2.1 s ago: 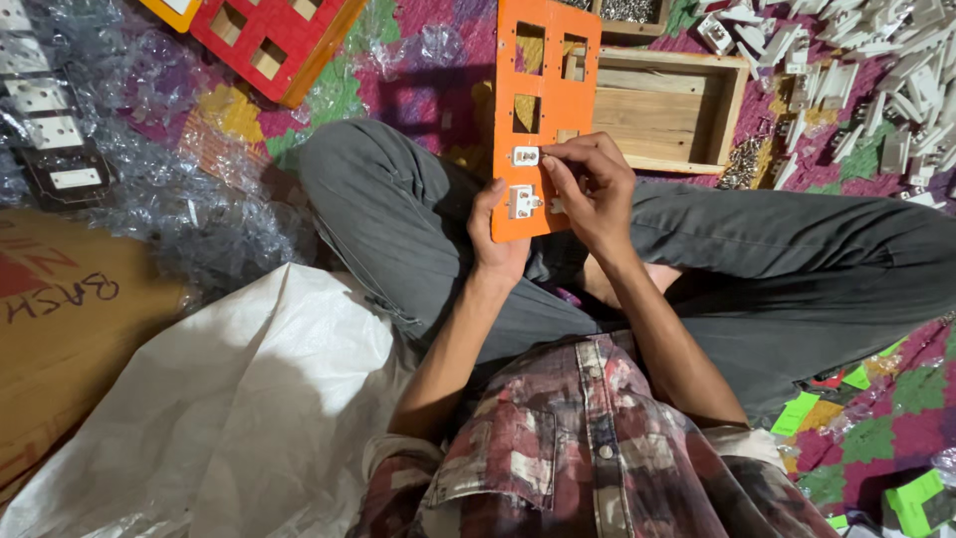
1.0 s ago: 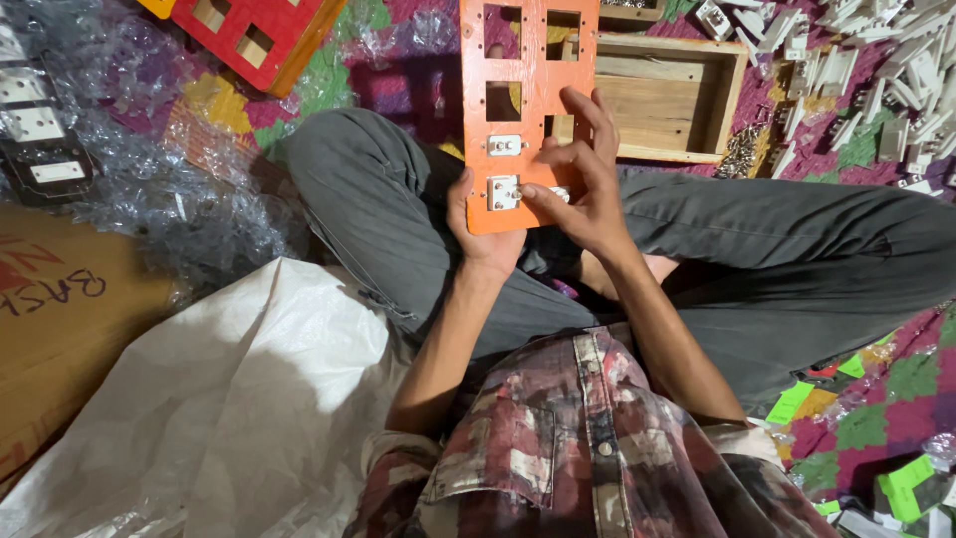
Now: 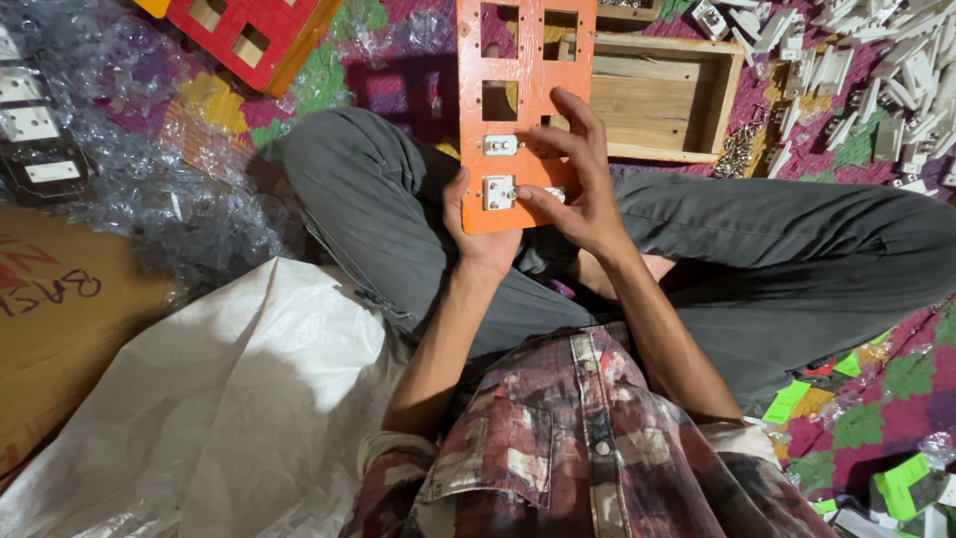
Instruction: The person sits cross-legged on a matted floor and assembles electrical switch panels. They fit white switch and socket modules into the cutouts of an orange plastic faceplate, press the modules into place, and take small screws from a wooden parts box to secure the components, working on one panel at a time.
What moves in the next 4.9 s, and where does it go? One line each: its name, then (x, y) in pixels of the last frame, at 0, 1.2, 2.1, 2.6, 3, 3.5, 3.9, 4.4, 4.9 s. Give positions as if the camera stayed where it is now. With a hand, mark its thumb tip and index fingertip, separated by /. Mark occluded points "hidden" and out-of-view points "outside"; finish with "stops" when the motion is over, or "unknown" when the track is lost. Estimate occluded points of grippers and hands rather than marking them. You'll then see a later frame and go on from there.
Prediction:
orange faceplate with white modules: (524, 105) (538, 116) (559, 122) (557, 126) stops
left hand: (457, 173)/(491, 144) (495, 167)/(516, 153) (524, 173)/(535, 161) (514, 170)/(532, 155) (517, 174)/(528, 154) (502, 171)/(523, 154) (512, 170)/(527, 153) (510, 166)/(527, 151) (502, 164)/(521, 153)
right hand: (520, 193)/(534, 138) (553, 170)/(541, 153) (562, 161)/(570, 156) (565, 167)/(565, 154) (554, 164)/(564, 153) (554, 167)/(563, 154) (554, 162)/(562, 147) (563, 163)/(568, 155) (557, 167)/(562, 156)

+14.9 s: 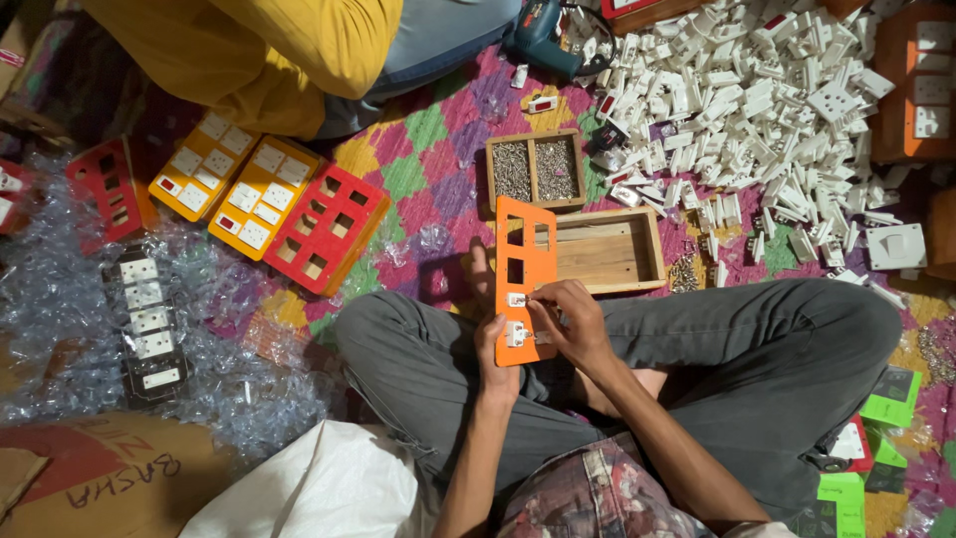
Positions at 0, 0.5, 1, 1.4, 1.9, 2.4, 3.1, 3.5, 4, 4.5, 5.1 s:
orange faceplate with white modules: (526, 281) (526, 282) (528, 283) (539, 283) (547, 285) (535, 283) (502, 278) (503, 280) (503, 277) (504, 278) (513, 270)
left hand: (497, 317)/(508, 304) (496, 317)/(509, 305) (500, 318)/(511, 303) (510, 318)/(519, 305) (514, 323)/(527, 305) (504, 319)/(517, 303) (497, 325)/(511, 298) (488, 334)/(502, 307) (488, 325)/(497, 291) stops
right hand: (530, 306)/(535, 296) (532, 307)/(535, 298) (532, 307)/(538, 297) (538, 302)/(543, 298) (543, 295)/(554, 305) (541, 299)/(550, 292) (573, 240)/(574, 235) (577, 163)/(570, 156) (562, 173)/(558, 162) (572, 158)/(569, 157) (533, 285)/(531, 275)

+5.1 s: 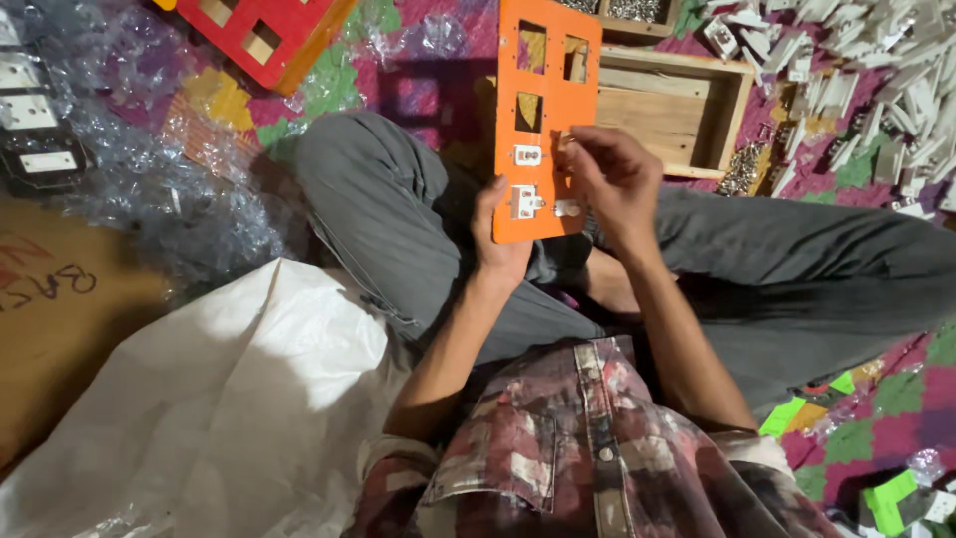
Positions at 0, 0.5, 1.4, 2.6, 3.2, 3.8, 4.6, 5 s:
orange faceplate with white modules: (545, 117) (548, 116) (555, 124) (548, 120) (547, 120) (561, 131) stops
left hand: (496, 180)/(521, 164) (498, 184)/(520, 162) (510, 188)/(529, 159) (479, 186)/(519, 155) (484, 191)/(520, 163) (518, 208)/(530, 174) (517, 198)/(526, 164) (523, 199)/(529, 171)
right hand: (573, 148)/(574, 132) (556, 166)/(555, 152) (555, 164)/(566, 160) (535, 194)/(552, 165) (535, 195)/(544, 167) (561, 186)/(569, 167) (562, 183)/(572, 162) (561, 177)/(569, 165)

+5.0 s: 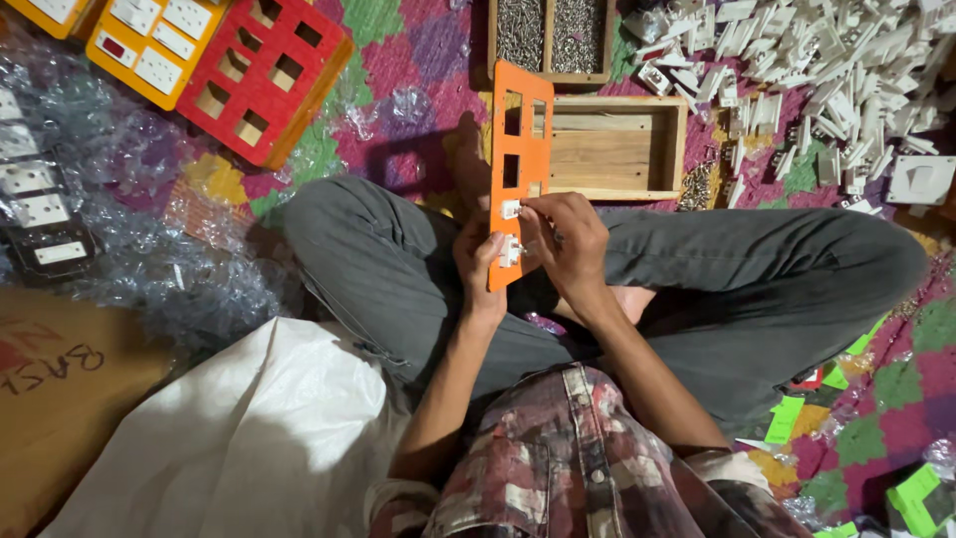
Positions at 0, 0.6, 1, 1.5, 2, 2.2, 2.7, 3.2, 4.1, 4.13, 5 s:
orange faceplate with white modules: (520, 172) (521, 168) (520, 170) (526, 174) (533, 174) (533, 174) (525, 174) (526, 173) (551, 180) (547, 178) (517, 170)
left hand: (496, 236)/(500, 211) (500, 236)/(504, 212) (498, 235)/(506, 219) (506, 241)/(511, 220) (516, 242)/(515, 221) (517, 244)/(516, 223) (504, 244)/(506, 221) (499, 241)/(508, 221) (520, 247)/(525, 230) (513, 247)/(520, 225) (460, 236)/(494, 208)
right hand: (525, 212)/(530, 200) (529, 212)/(533, 203) (533, 213)/(533, 198) (539, 213)/(540, 208) (543, 215)/(544, 208) (541, 215)/(545, 208) (532, 213)/(536, 201) (532, 213)/(534, 201) (552, 197)/(558, 222) (554, 198)/(558, 220) (513, 238)/(519, 209)

